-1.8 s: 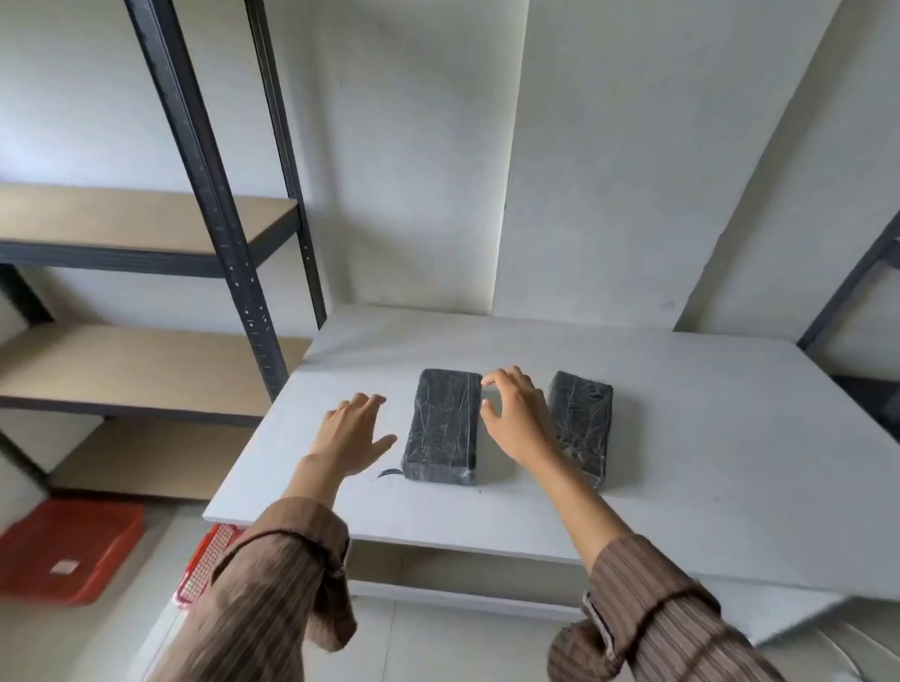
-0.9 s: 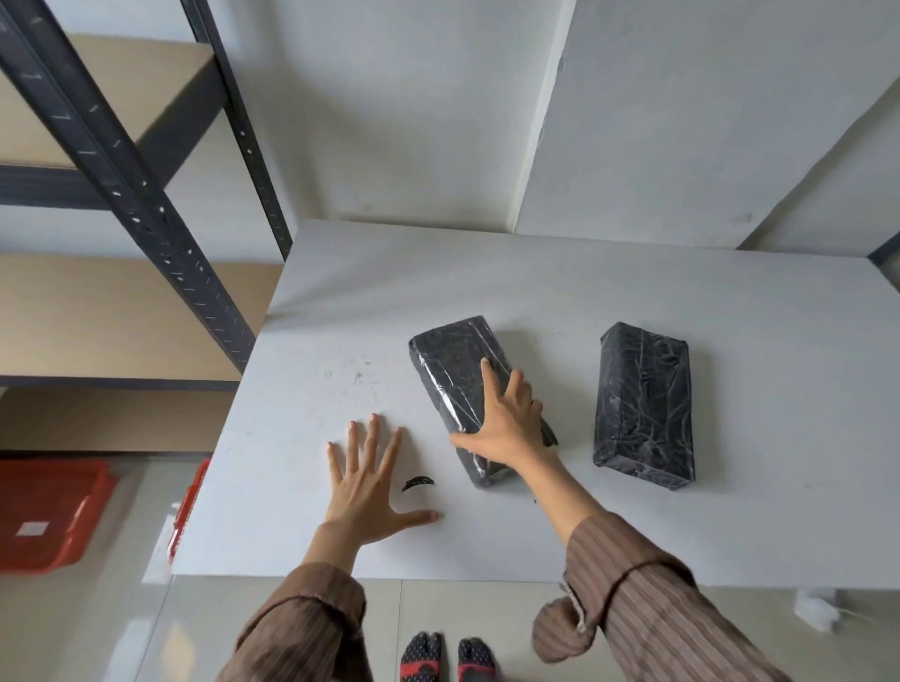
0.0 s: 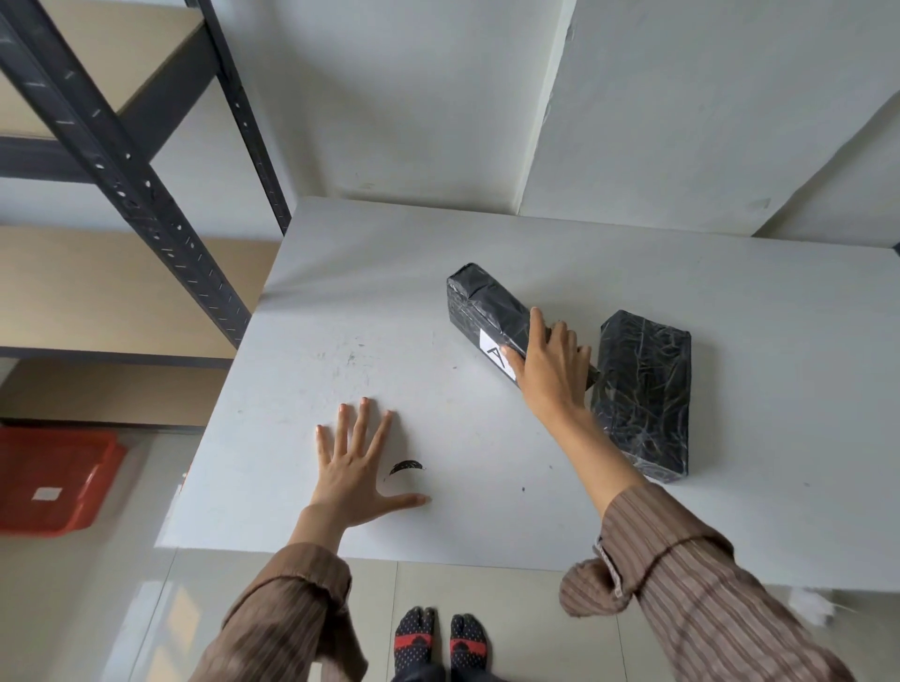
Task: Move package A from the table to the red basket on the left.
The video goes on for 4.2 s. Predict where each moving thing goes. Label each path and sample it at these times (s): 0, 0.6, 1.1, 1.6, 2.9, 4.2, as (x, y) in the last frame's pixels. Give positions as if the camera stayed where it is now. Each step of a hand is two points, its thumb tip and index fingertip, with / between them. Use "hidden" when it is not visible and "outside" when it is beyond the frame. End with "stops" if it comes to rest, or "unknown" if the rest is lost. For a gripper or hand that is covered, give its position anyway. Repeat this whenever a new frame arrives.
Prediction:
black wrapped package labeled A: (506, 330) (478, 360) (476, 360) (475, 358) (463, 401) outside
left hand: (428, 502)/(388, 408) (426, 499)/(387, 410) (426, 500)/(388, 412) (427, 501)/(388, 413) (387, 511)/(370, 453) outside
right hand: (505, 359)/(537, 326) (497, 332)/(496, 342) (498, 429)/(549, 349) (490, 400)/(546, 344) (516, 421)/(529, 410) outside

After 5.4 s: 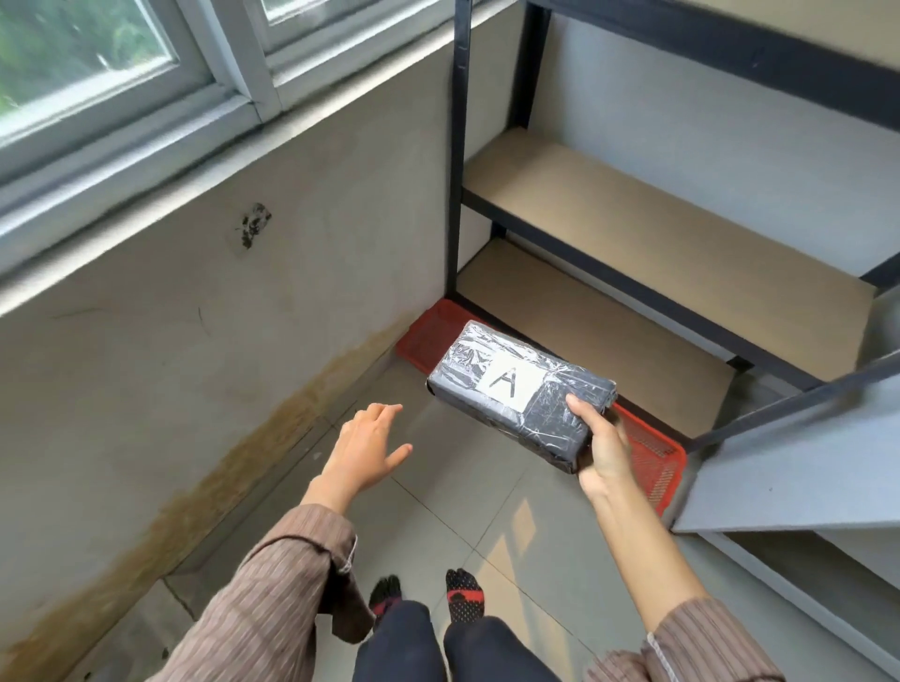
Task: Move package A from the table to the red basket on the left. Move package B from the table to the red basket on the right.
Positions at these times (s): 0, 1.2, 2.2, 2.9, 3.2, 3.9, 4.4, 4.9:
black wrapped package labeled A: (519, 392) (471, 357) (466, 341) (459, 343) stops
left hand: (409, 444)/(398, 403) (415, 372)/(419, 350) (423, 368)/(416, 360) (432, 346)/(432, 327) (436, 318)/(440, 300) (478, 365)/(494, 351) (705, 613)/(740, 595) outside
right hand: (560, 402)/(576, 396) (475, 356)/(488, 359) (475, 344)/(485, 349) (467, 339)/(479, 339) (474, 330)/(481, 326) (509, 412)/(519, 407) outside outside

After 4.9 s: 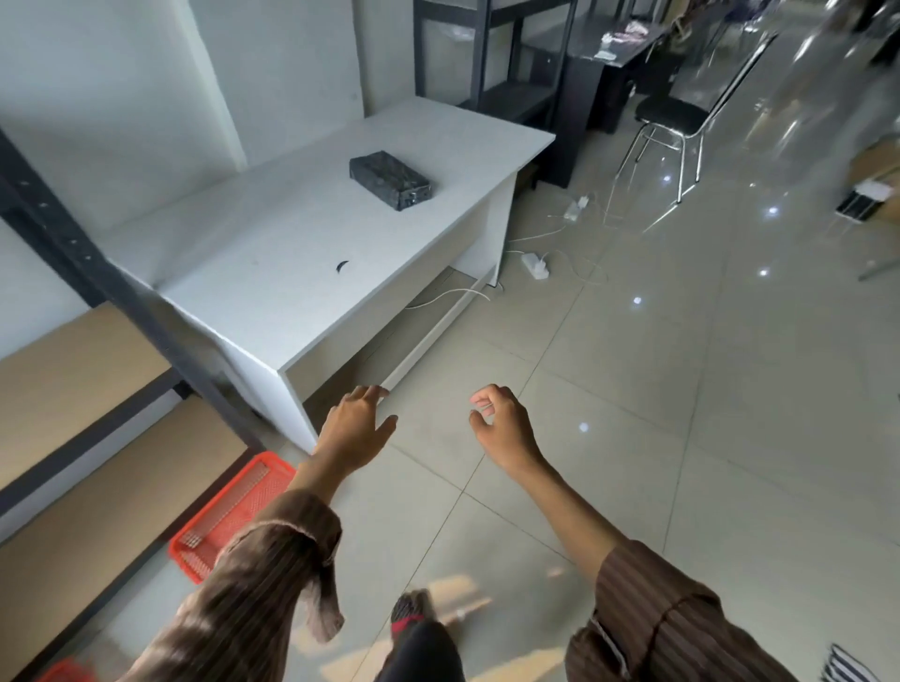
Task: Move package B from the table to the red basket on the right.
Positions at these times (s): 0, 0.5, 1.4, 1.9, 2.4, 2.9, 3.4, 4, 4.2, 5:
black wrapped package labeled B: (390, 180) (390, 180) (390, 180) (387, 188) (381, 212) (382, 185) (390, 191) (388, 213) (389, 212) (387, 196)
left hand: (397, 414)/(387, 391) (430, 304)/(419, 289) (414, 237)/(389, 226) (423, 214)/(386, 225) stops
right hand: (479, 410)/(477, 402) (487, 301)/(484, 297) (409, 196)/(416, 174) (396, 200)/(403, 174) (421, 205)/(401, 188) (418, 168)/(405, 153) (413, 164)/(406, 165) (420, 187)/(437, 196) (422, 194)/(435, 203) (415, 176)/(417, 177)

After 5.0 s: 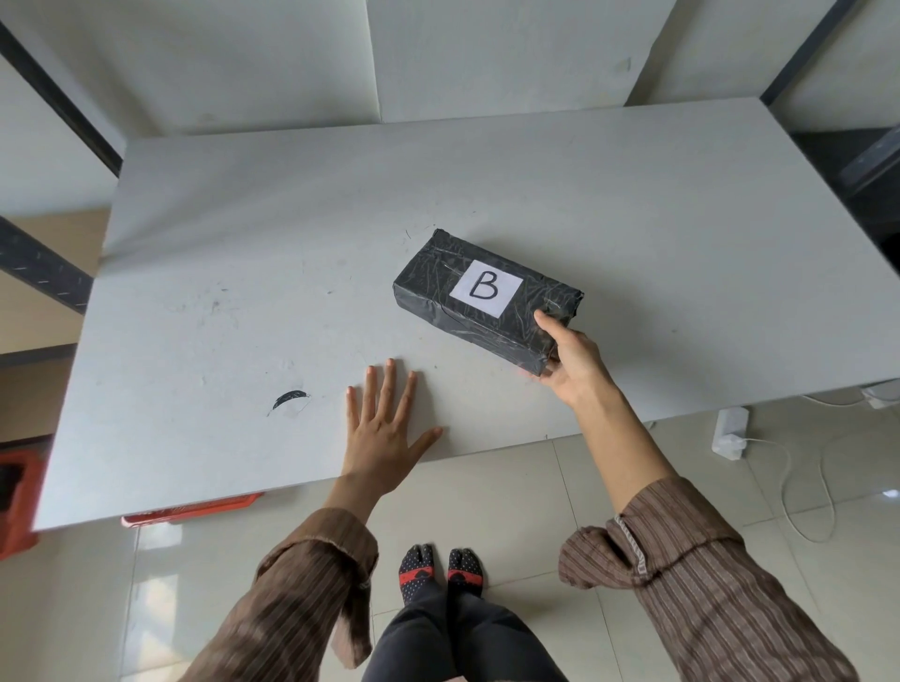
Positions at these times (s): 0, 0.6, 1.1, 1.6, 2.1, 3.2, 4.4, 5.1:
black wrapped package labeled B: (485, 300) (478, 312) (429, 388) (314, 604) outside outside (183, 468) (175, 462)
left hand: (440, 427)/(409, 369) (419, 442)/(398, 383) (338, 510)/(322, 457) outside outside outside (128, 531)/(122, 504) (134, 526)/(125, 504)
right hand: (528, 319)/(531, 323) (522, 336)/(555, 315) (497, 407)/(519, 363) (395, 596)/(414, 510) outside outside (207, 458)/(221, 442) (184, 469)/(214, 438)

